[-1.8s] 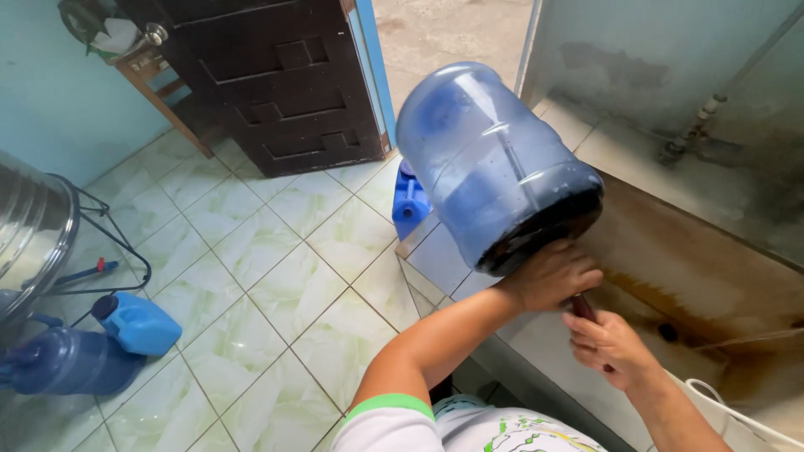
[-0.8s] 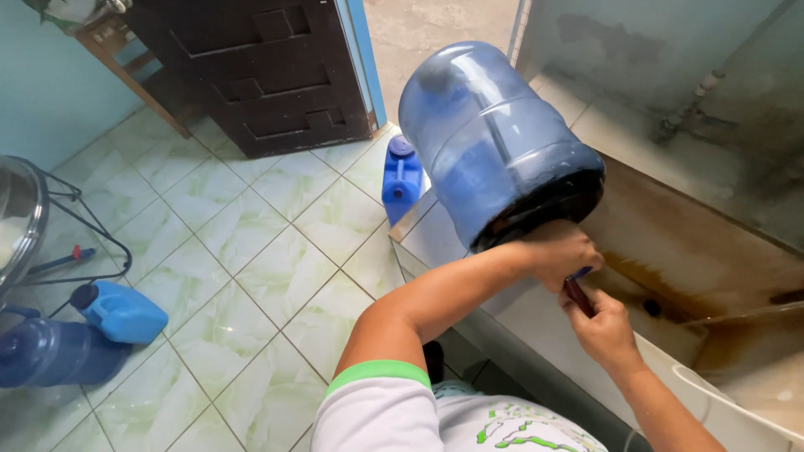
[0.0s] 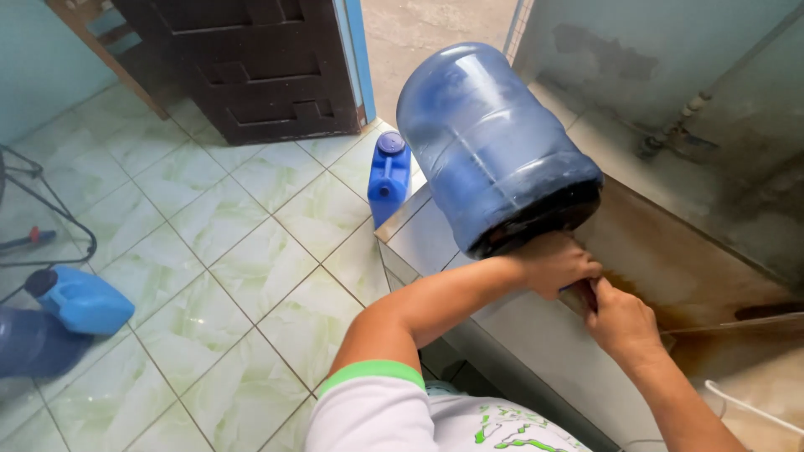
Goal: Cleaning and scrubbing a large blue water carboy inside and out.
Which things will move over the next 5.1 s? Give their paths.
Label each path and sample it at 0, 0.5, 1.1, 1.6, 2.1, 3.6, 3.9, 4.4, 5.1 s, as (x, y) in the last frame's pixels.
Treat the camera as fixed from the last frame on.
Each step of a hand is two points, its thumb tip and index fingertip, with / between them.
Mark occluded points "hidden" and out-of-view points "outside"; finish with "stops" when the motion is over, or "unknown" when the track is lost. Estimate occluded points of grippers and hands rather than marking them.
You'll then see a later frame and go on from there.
long metal scrub brush with dark red handle: (518, 188) (522, 191) (520, 184) (506, 198) (502, 193) (550, 292) (508, 225) (519, 235) (499, 203)
right hand: (579, 304)/(586, 294) (575, 304)/(581, 294) (569, 307)/(570, 299) (581, 304)/(587, 288) (571, 303)/(573, 292) (581, 387)/(597, 403) (556, 345)/(576, 359) (569, 347)/(589, 364) (551, 320)/(568, 333)

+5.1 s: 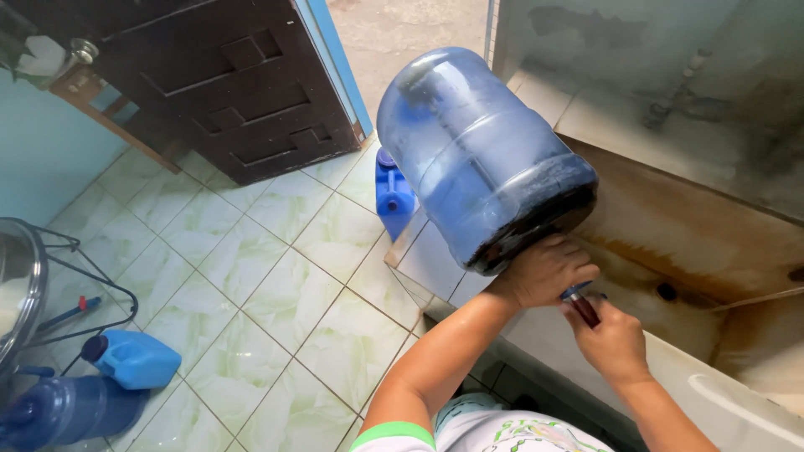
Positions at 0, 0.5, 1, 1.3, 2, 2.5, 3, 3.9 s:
long metal scrub brush with dark red handle: (502, 201) (514, 206) (536, 236) (524, 219) (577, 290) (573, 280) (541, 247) (524, 232)
left hand: (571, 286)/(583, 275) (580, 275)/(596, 265) (576, 295)/(595, 283) (571, 291)/(593, 281) (571, 288)/(587, 274) (563, 270)/(577, 263) (559, 279)/(574, 268) (557, 279)/(574, 268)
right hand: (571, 317)/(592, 328) (585, 335)/(600, 334) (599, 350)/(617, 358) (593, 336)/(610, 342) (616, 381)/(630, 386) (615, 369)/(631, 378) (597, 359)/(613, 371) (594, 341)/(615, 359)

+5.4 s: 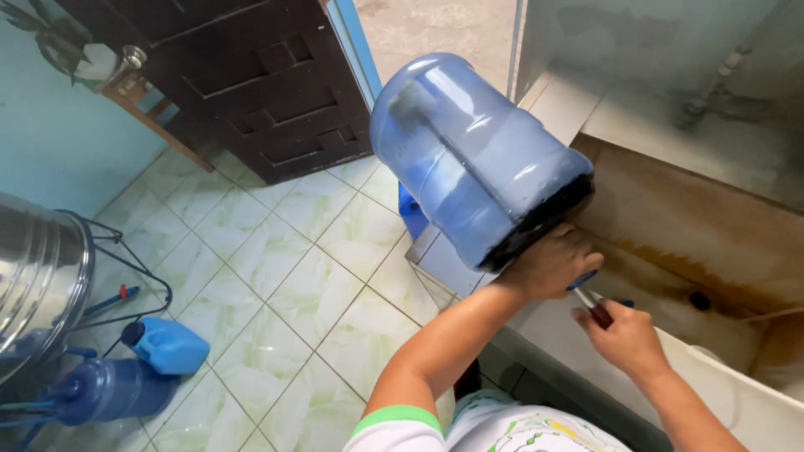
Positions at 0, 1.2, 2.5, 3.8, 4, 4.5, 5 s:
large blue water carboy with black shoulder: (480, 162) (484, 161) (474, 161) (486, 157) (485, 156) (492, 145) (468, 151)
long metal scrub brush with dark red handle: (507, 212) (575, 285) (556, 275) (524, 216) (574, 273) (579, 268) (558, 267)
left hand: (565, 280)/(586, 267) (562, 276)/(582, 265) (554, 273)/(578, 261) (563, 276)/(571, 266) (566, 273)/(581, 262) (571, 265)/(589, 252) (546, 252)/(571, 244)
right hand: (584, 320)/(607, 331) (614, 370)/(630, 375) (589, 362)/(609, 372) (576, 321)/(590, 333) (622, 354)/(636, 362) (625, 363)/(639, 382) (598, 348)/(613, 371)

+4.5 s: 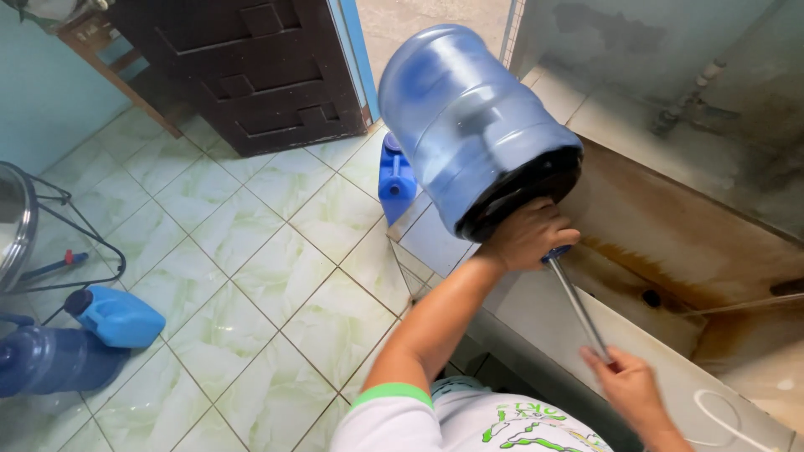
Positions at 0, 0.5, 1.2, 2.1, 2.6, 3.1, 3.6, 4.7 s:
large blue water carboy with black shoulder: (477, 133) (454, 138) (462, 137) (448, 142) (445, 138) stops
long metal scrub brush with dark red handle: (551, 260) (532, 259) (545, 256) (536, 244) (525, 261) (520, 246) (526, 241) (528, 253)
left hand: (546, 254)/(564, 241) (523, 242)/(547, 235) (525, 255)/(551, 245) (525, 248)/(545, 237) (514, 238)/(535, 231) (510, 240)/(534, 230) (510, 233)/(532, 229) (521, 246)/(538, 233)
right hand: (589, 351)/(601, 369) (566, 337)/(578, 358) (582, 332)/(597, 354) (592, 314)/(609, 332) (556, 338)/(569, 362) (560, 340)/(572, 357) (589, 337)/(605, 357) (578, 348)/(579, 356)

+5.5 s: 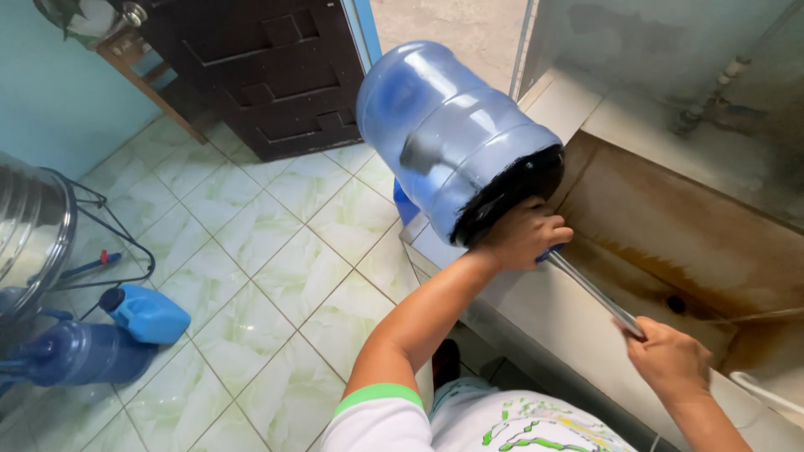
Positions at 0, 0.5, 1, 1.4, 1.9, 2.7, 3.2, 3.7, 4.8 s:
large blue water carboy with black shoulder: (459, 144) (454, 139) (453, 142) (456, 134) (452, 129) (445, 140) (445, 150) (457, 141) (455, 131)
left hand: (535, 250)/(559, 239) (538, 247)/(551, 239) (536, 248)/(552, 235) (536, 243)/(552, 228) (537, 236)/(563, 207) (527, 235)/(539, 231) (540, 240)/(568, 227) (536, 245)/(556, 241) (534, 239)/(550, 224)
right hand: (620, 326)/(630, 333) (575, 349)/(596, 376) (657, 339)/(667, 347) (637, 359)/(633, 357) (611, 360)/(626, 384) (596, 359)/(611, 383) (592, 353)/(614, 384) (625, 315)/(631, 330) (611, 340)/(621, 358)

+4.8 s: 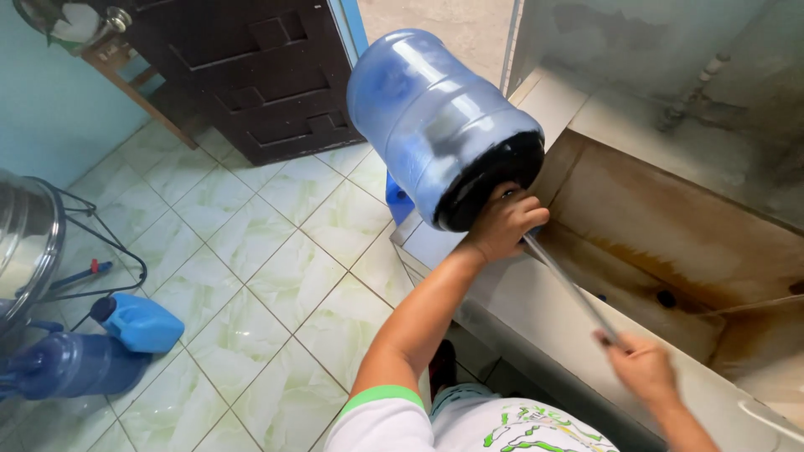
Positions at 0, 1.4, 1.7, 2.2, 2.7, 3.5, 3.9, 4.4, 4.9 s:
large blue water carboy with black shoulder: (445, 131) (454, 128) (449, 136) (410, 152) (428, 145) (428, 141) (432, 133) (424, 134) (438, 136)
long metal scrub brush with dark red handle: (533, 245) (579, 237) (562, 253) (545, 250) (573, 235) (544, 257) (550, 236) (545, 246) (565, 243)
left hand: (526, 236)/(541, 221) (532, 228)/(549, 213) (531, 232)/(547, 222) (517, 220)/(525, 201) (515, 221)/(536, 210) (525, 226)/(537, 217) (527, 226)/(540, 213) (522, 220)/(537, 209) (517, 226)/(532, 221)
right hand: (604, 336)/(614, 354) (690, 311)/(711, 341) (637, 340)/(653, 366) (615, 342)/(634, 368) (685, 292)/(708, 329) (597, 354)/(610, 383) (631, 319)/(644, 345) (601, 348)/(617, 379) (669, 318)/(690, 350)

